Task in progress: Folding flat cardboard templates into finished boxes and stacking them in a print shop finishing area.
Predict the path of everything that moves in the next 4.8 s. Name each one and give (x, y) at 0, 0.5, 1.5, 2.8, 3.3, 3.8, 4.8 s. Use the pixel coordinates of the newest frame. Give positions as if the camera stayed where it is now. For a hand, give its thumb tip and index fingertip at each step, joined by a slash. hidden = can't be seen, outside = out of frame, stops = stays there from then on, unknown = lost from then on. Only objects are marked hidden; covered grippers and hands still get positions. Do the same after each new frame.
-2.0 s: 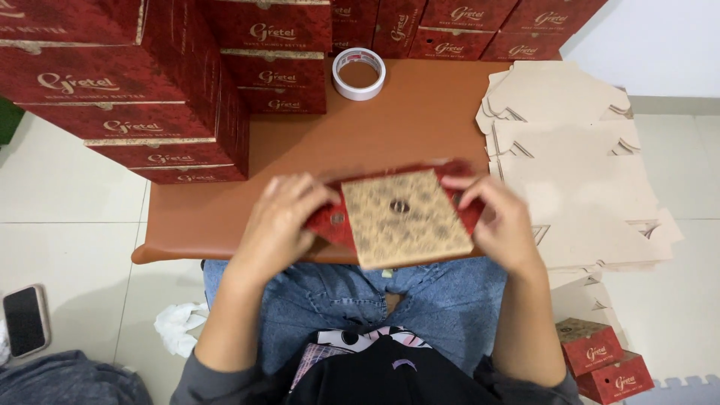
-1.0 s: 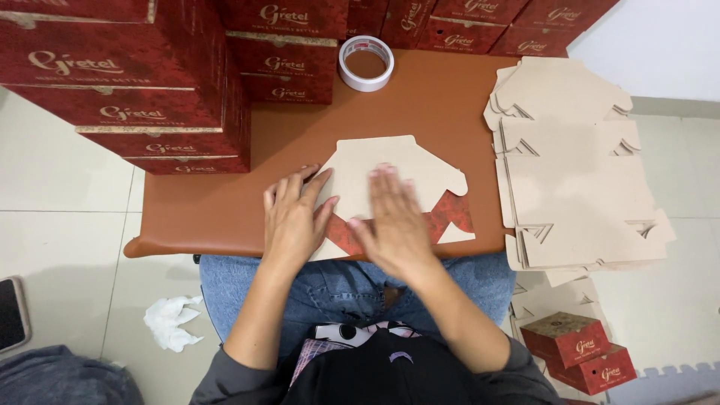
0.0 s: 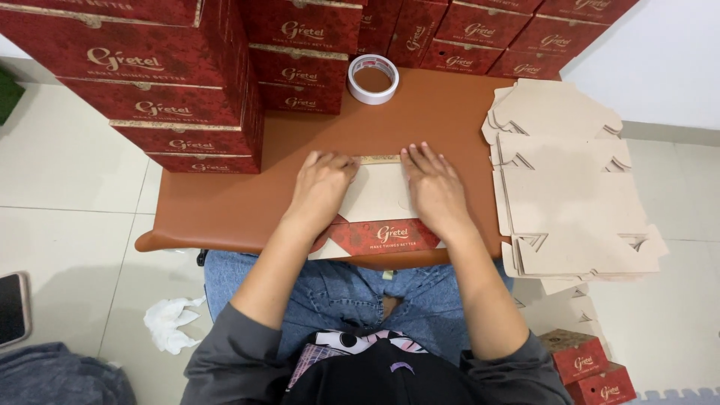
red and tan cardboard box template: (379, 205) (397, 208) (389, 208) (389, 208) (389, 212) (400, 214) (392, 195)
left hand: (355, 180)/(360, 172) (350, 189)/(342, 174) (375, 200)/(378, 166) (385, 248)/(372, 201) (378, 195)/(370, 150) (315, 165)/(318, 157) (325, 184)/(302, 156)
right hand: (410, 180)/(403, 154) (365, 182)/(349, 155) (401, 216)/(406, 188) (401, 258)/(411, 213) (394, 264)/(408, 216) (460, 233)/(444, 230) (363, 274)/(351, 256)

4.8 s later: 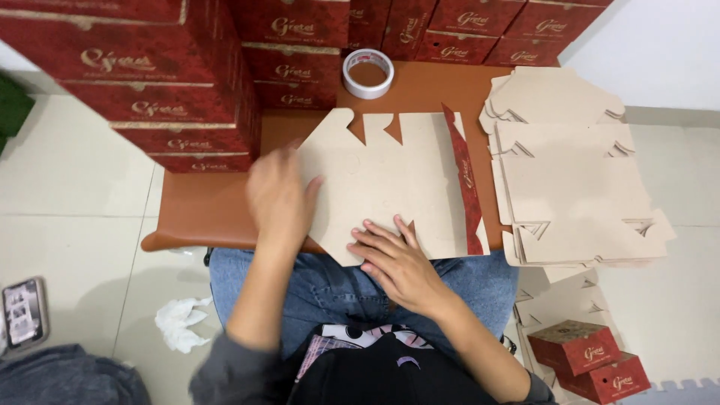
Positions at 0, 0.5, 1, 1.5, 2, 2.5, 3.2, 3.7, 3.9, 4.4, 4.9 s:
red and tan cardboard box template: (388, 186) (409, 187) (418, 183) (418, 183) (417, 182) (396, 178) (378, 183) (375, 180) (374, 173) (370, 168) (367, 173)
left hand: (321, 178)/(296, 151) (354, 203)/(328, 161) (438, 253)/(420, 190) (396, 182)/(378, 146) (424, 269)/(385, 193) (309, 224)/(270, 180) (435, 287)/(435, 219) (409, 259)/(428, 217) (409, 213)/(414, 187) (414, 216)/(418, 202) (343, 261)/(352, 222)
right hand: (362, 266)/(349, 249) (389, 230)/(376, 208) (440, 210)/(445, 178) (427, 216)/(430, 191) (417, 211)/(432, 177) (464, 222)/(454, 197) (496, 245)/(476, 227) (469, 262)/(459, 224) (472, 212)/(479, 183) (445, 236)/(458, 207) (411, 239)/(418, 210)

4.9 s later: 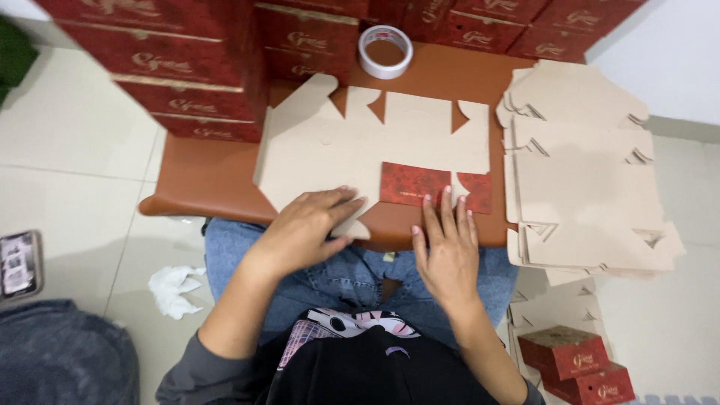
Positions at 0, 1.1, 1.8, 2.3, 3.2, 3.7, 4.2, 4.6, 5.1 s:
red and tan cardboard box template: (377, 155) (379, 153) (386, 159) (386, 155) (381, 167) (368, 164) (370, 164) (367, 168) (367, 175)
left hand: (344, 243)/(357, 204) (309, 200)/(313, 178) (308, 190)/(321, 178) (314, 187)/(313, 153) (444, 249)/(457, 206) (441, 243)/(449, 195) (436, 219)/(446, 199) (436, 220)/(444, 180) (432, 220)/(426, 179)
right hand: (414, 228)/(424, 199) (364, 240)/(361, 203) (293, 250)/(298, 202) (513, 213)/(526, 186) (503, 132)/(486, 129) (478, 172)/(454, 161) (476, 174)/(453, 114) (464, 180)/(454, 161) (426, 173)/(407, 157)

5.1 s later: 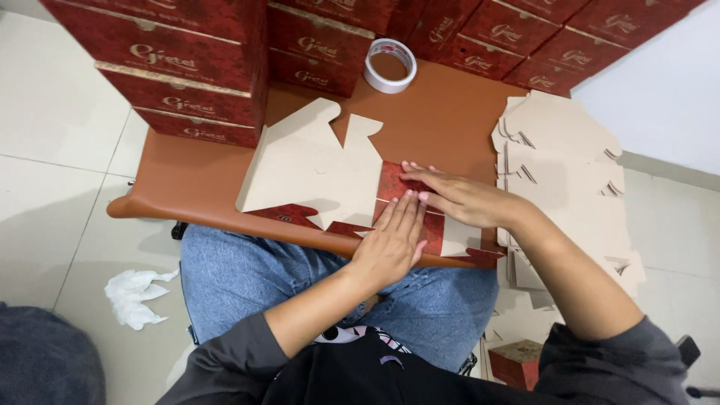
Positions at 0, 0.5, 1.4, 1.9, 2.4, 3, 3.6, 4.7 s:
left hand: (426, 241)/(423, 200) (428, 240)/(425, 201) (428, 240)/(424, 210) (426, 235)/(423, 200) (428, 239)/(422, 212) (428, 237)/(425, 199) (387, 235)/(402, 202) (419, 241)/(423, 246)
right hand: (427, 196)/(408, 178) (376, 134)/(375, 120) (370, 179)/(351, 161) (345, 148)/(339, 104) (294, 161)/(280, 138) (412, 120)/(390, 79) (470, 297)/(476, 263) (446, 258)/(443, 258)

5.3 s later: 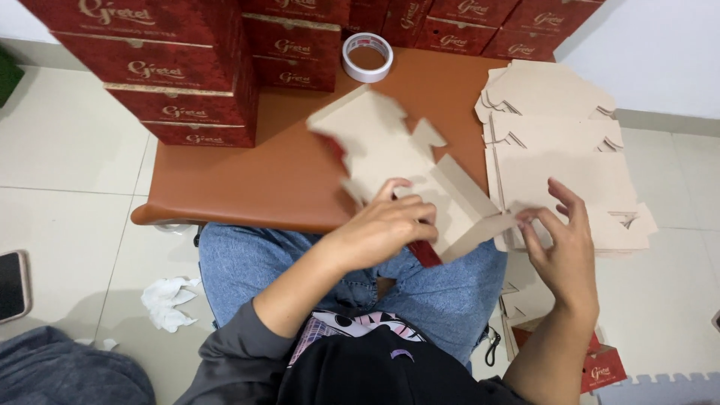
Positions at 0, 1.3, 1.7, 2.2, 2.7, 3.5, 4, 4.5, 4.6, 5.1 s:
red and tan cardboard box template: (407, 178) (392, 147) (392, 145) (391, 143) (385, 142) (393, 146) (401, 154) (405, 153) stops
left hand: (412, 231)/(430, 242) (365, 224)/(352, 234) (381, 212)/(386, 205) (380, 202)/(381, 191) (380, 204)/(382, 196) (394, 227)/(397, 205) (372, 214)/(392, 204) (376, 186)/(374, 186) (378, 188)/(376, 188) (389, 191)/(392, 187)
right hand: (519, 226)/(522, 222) (399, 196)/(398, 201) (419, 196)/(395, 196) (448, 177)/(449, 157) (420, 183)/(419, 179) (459, 174)/(429, 159) (455, 207)/(437, 199) (421, 216)/(413, 205) (421, 216)/(413, 205) (415, 219)/(408, 209)

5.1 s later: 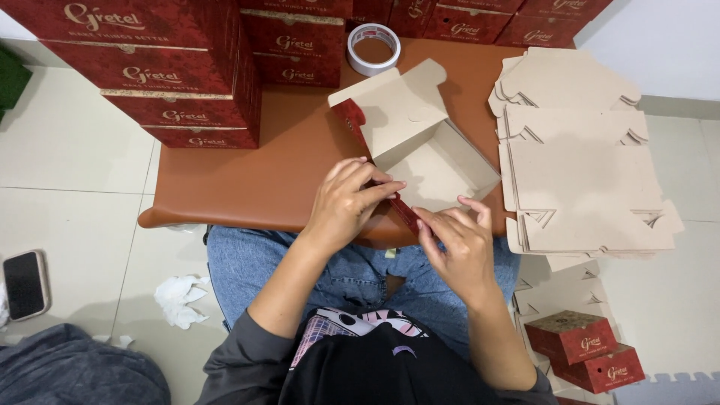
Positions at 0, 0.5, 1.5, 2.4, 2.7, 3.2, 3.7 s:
red and tan cardboard box template: (416, 152) (417, 152) (412, 157) (421, 159) (425, 182) (426, 187) (420, 184)
left hand: (395, 192)/(398, 187) (398, 199)/(404, 193) (341, 140)/(345, 124) (392, 134)/(372, 97) (370, 196)/(380, 143) (371, 205)/(380, 148) (360, 209)/(373, 150)
right hand: (423, 220)/(415, 210) (417, 221)/(413, 210) (495, 174)/(490, 149) (474, 128)/(490, 93) (461, 193)/(485, 140) (459, 193)/(482, 156) (447, 204)/(479, 165)

